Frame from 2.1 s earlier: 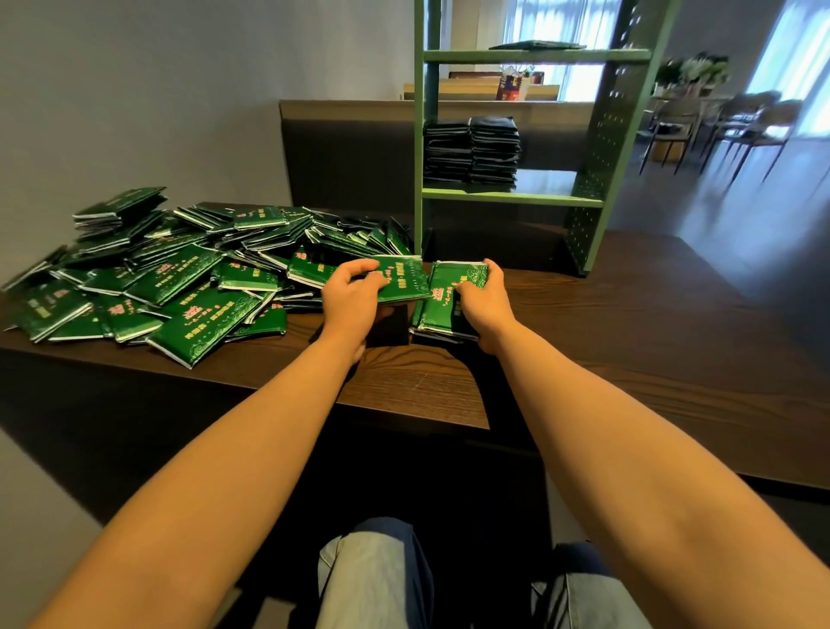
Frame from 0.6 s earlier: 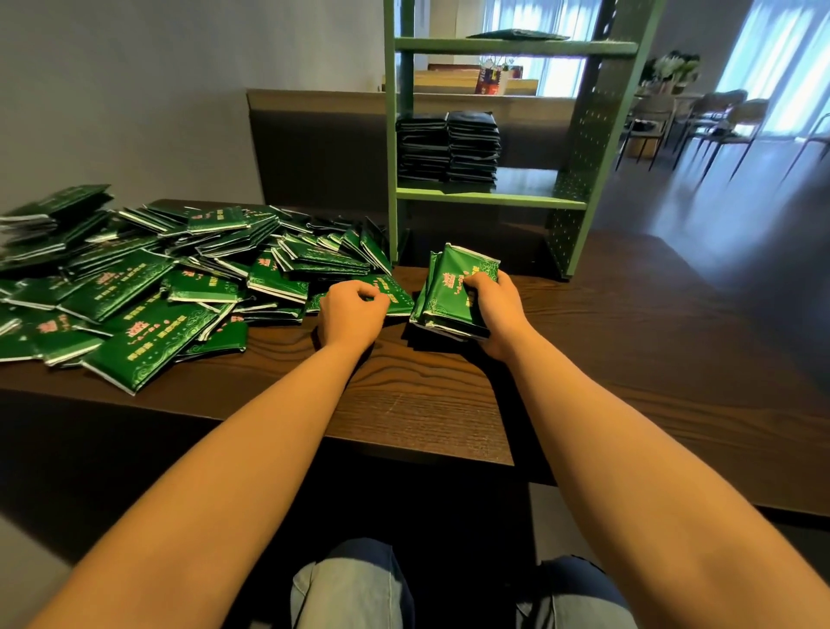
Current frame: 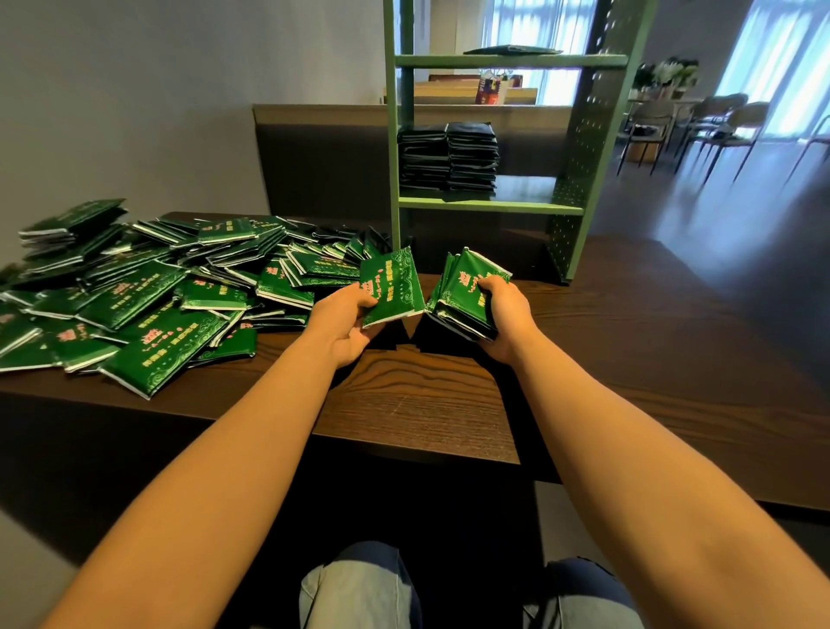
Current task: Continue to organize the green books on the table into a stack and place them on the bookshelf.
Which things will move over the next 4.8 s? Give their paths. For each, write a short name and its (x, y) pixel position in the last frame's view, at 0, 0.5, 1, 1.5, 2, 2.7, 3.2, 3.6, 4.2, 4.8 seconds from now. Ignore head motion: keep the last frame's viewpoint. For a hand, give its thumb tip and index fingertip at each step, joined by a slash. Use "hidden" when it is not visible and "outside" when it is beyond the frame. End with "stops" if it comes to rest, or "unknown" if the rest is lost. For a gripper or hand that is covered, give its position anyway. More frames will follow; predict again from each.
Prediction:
thick stack of green booklets: (466, 296) (437, 285) (421, 299) (428, 297) (442, 292) (430, 282) (431, 281) (442, 289) (437, 303) (435, 307)
green booklet: (324, 266) (324, 266) (339, 271) (351, 284) (380, 302) hidden hidden hidden hidden hidden
green booklet: hidden hidden hidden hidden hidden (332, 339) (332, 339) (373, 322) (362, 302) hidden
left hand: (372, 308)/(378, 290) (404, 289)/(407, 276) (336, 285)/(330, 257) (353, 310)/(339, 290) (373, 313)/(376, 290) (406, 309)/(398, 251) (403, 304)/(399, 259) (358, 312)/(357, 286) (357, 294)/(345, 297) (420, 290)/(419, 283)
right hand: (475, 285)/(474, 285) (436, 274)/(432, 279) (416, 286)/(436, 276) (426, 287)/(442, 278) (440, 281)/(444, 287) (445, 265)/(427, 273) (440, 265)/(423, 273) (439, 276)/(448, 281) (436, 290)/(466, 272) (441, 281)/(441, 272)

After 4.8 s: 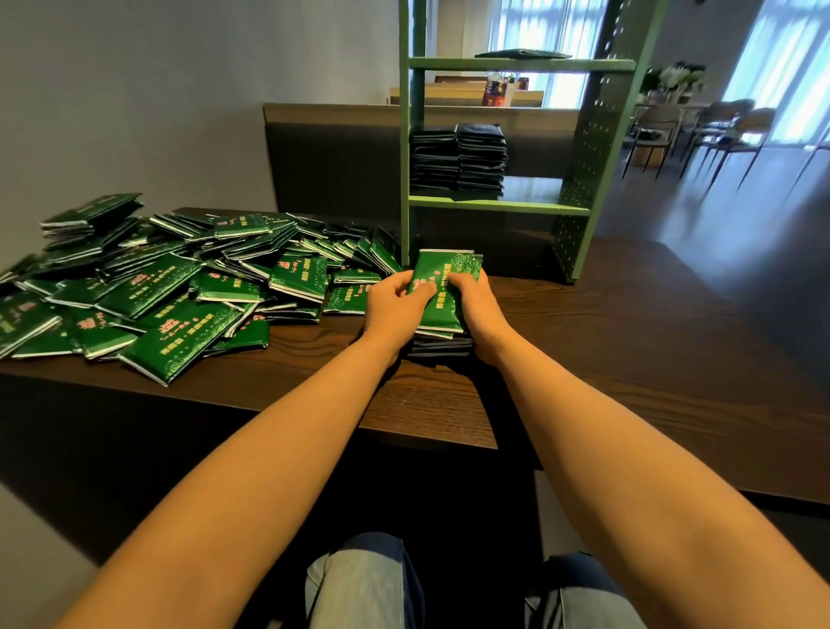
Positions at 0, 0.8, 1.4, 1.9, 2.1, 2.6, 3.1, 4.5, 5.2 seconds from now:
thick stack of green booklets: (442, 302) (414, 301) (416, 301) (433, 292) (443, 292) (440, 293) (441, 295) (437, 289) (409, 296)
green booklet: (300, 276) (305, 277) (339, 276) (409, 279) hidden hidden hidden hidden hidden
green booklet: (346, 300) (346, 300) (346, 300) (346, 300) (354, 297) (367, 293) (366, 298) hidden hidden
left hand: (429, 285)/(428, 279) (287, 282)/(285, 294) (301, 277)/(309, 277) (402, 285)/(400, 278) (366, 288)/(356, 275) (362, 305)/(348, 300) (345, 298)/(345, 281) (430, 290)/(425, 290) (377, 269)/(377, 259)
right hand: (448, 277)/(448, 269) (422, 279)/(425, 273) (422, 279)/(432, 274) (436, 264)/(448, 258) (449, 269)/(463, 268) (448, 274)/(454, 269) (444, 271)/(452, 271) (437, 276)/(443, 265) (398, 308)/(419, 263)

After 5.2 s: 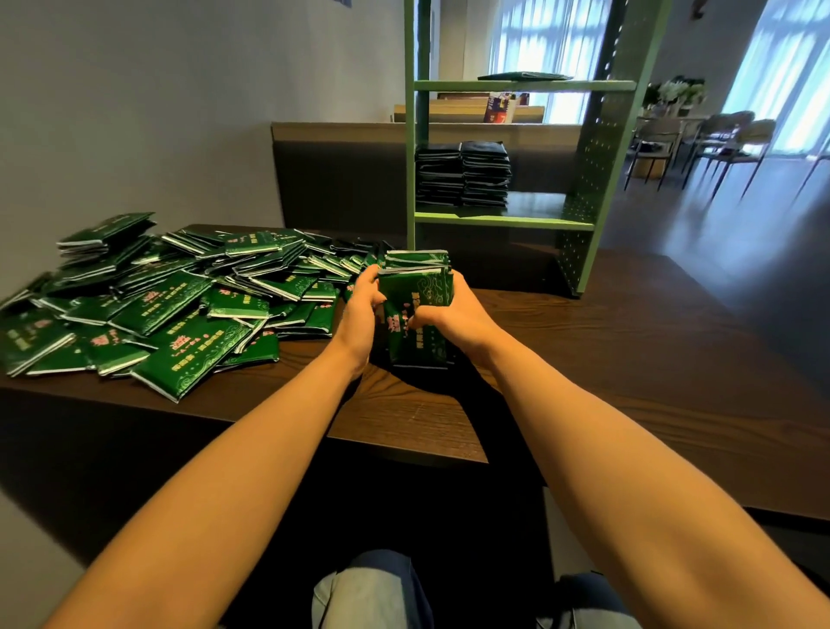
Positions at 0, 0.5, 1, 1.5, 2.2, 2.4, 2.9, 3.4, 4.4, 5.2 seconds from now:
thick stack of green booklets: (416, 311) (419, 301) (429, 297) (440, 300) (440, 302) (451, 296) (455, 309) (454, 305) (458, 309) (475, 329)
green booklet: (315, 319) (314, 318) (348, 319) (363, 317) (372, 309) (367, 286) (416, 271) hidden hidden hidden
left hand: (385, 285)/(385, 274) (301, 319)/(295, 314) (341, 303)/(335, 311) (347, 320)/(337, 306) (372, 328)/(377, 310) (349, 285)/(354, 307) (392, 278)/(388, 283) (438, 309)/(433, 286) (459, 302)/(445, 274) (456, 347)/(462, 270)
right hand: (406, 323)/(426, 278) (409, 300)/(414, 296) (426, 292)/(416, 296) (433, 287)/(437, 300) (430, 290)/(437, 304) (441, 280)/(451, 296) (451, 285)/(481, 302) (454, 281)/(479, 292) (449, 328)/(470, 282) (480, 348)/(477, 294)

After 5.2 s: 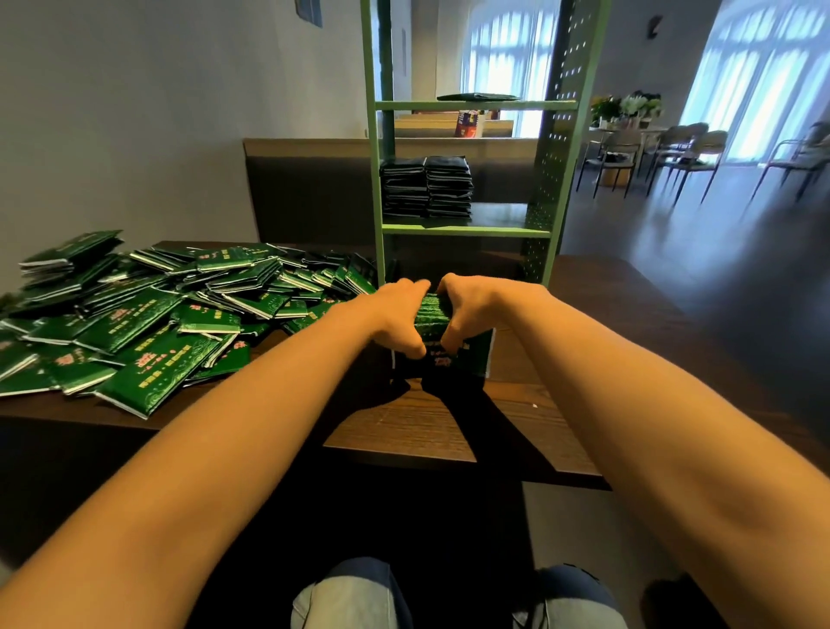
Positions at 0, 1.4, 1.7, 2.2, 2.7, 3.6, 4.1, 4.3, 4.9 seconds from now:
thick stack of green booklets: (440, 335) (458, 292) (487, 233) (504, 181) (498, 180) (495, 188) (493, 189) stops
left hand: (421, 352)/(426, 279) (462, 280)/(464, 306) (493, 210)/(474, 241) (492, 214)/(496, 149) (485, 181)/(474, 175) (486, 213)/(482, 167) (479, 208)/(479, 158) (478, 200)/(472, 174) (388, 285)/(374, 277)
right hand: (444, 352)/(441, 301) (454, 300)/(449, 314) (484, 226)/(481, 242) (500, 156)/(510, 176) (509, 155)/(499, 168) (502, 167)/(497, 190) (512, 161)/(507, 178) (512, 166)/(505, 176) (429, 255)/(432, 260)

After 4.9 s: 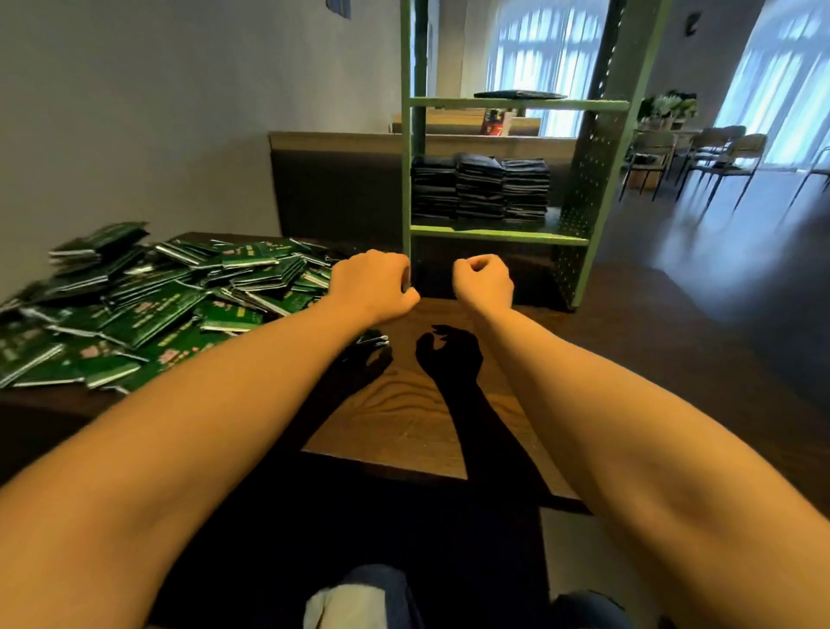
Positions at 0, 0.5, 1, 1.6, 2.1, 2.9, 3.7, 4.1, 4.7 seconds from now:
small stack of green booklets: hidden (350, 328) (372, 323) (438, 307) (381, 292) (439, 321) stops
green booklet: hidden hidden (359, 359) (373, 337) (358, 331) (408, 286) hidden hidden hidden
green booklet: hidden hidden hidden hidden hidden hidden (372, 309) (375, 312) (380, 327)
left hand: (416, 291)/(402, 281) (337, 340)/(316, 327) (349, 342)/(345, 331) (372, 339)/(353, 324) (345, 330)/(342, 311) (407, 307)/(399, 291) (376, 329)/(357, 305) (377, 325)/(369, 315) (377, 325)/(371, 323)
right hand: (460, 261)/(463, 265) (369, 326)/(384, 320) (388, 325)/(402, 315) (455, 321)/(461, 305) (392, 313)/(397, 307) (442, 324)/(435, 314) (440, 309)/(442, 303) stops

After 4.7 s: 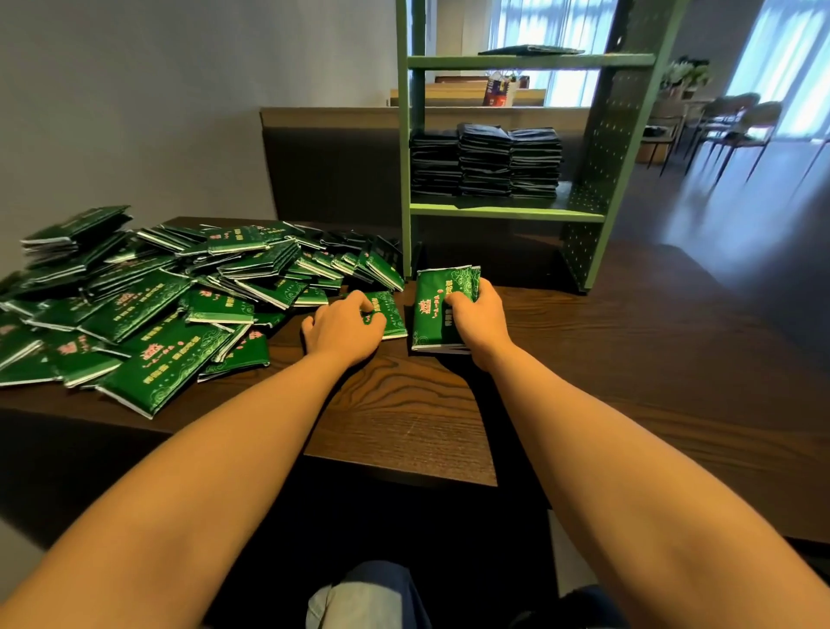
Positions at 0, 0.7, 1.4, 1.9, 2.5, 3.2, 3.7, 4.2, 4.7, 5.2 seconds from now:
small stack of green booklets: (444, 309) (446, 309) (443, 298) (450, 297) (447, 300) (456, 298) (463, 306) (452, 300) (452, 297) (439, 299)
green booklet: (381, 315) (400, 318) hidden hidden hidden hidden hidden hidden hidden hidden
green booklet: (381, 270) (381, 270) (381, 270) (382, 271) (379, 280) (441, 277) (449, 279) (412, 267) hidden hidden
left hand: (378, 313)/(371, 311) (382, 313)/(375, 291) (413, 290)/(418, 280) (386, 285)/(366, 252) (369, 280)/(353, 273) (446, 296)/(442, 280) (440, 289)/(442, 281) (390, 267)/(388, 245) (431, 290)/(432, 290) (357, 288)/(356, 285)
right hand: (449, 298)/(452, 286) (451, 300)/(450, 296) (448, 291)/(435, 297) (457, 285)/(459, 279) (453, 284)/(457, 280) (458, 275)/(464, 275) (469, 283)/(458, 279) (463, 280)/(460, 279) (434, 279)/(445, 284) (439, 282)/(445, 282)

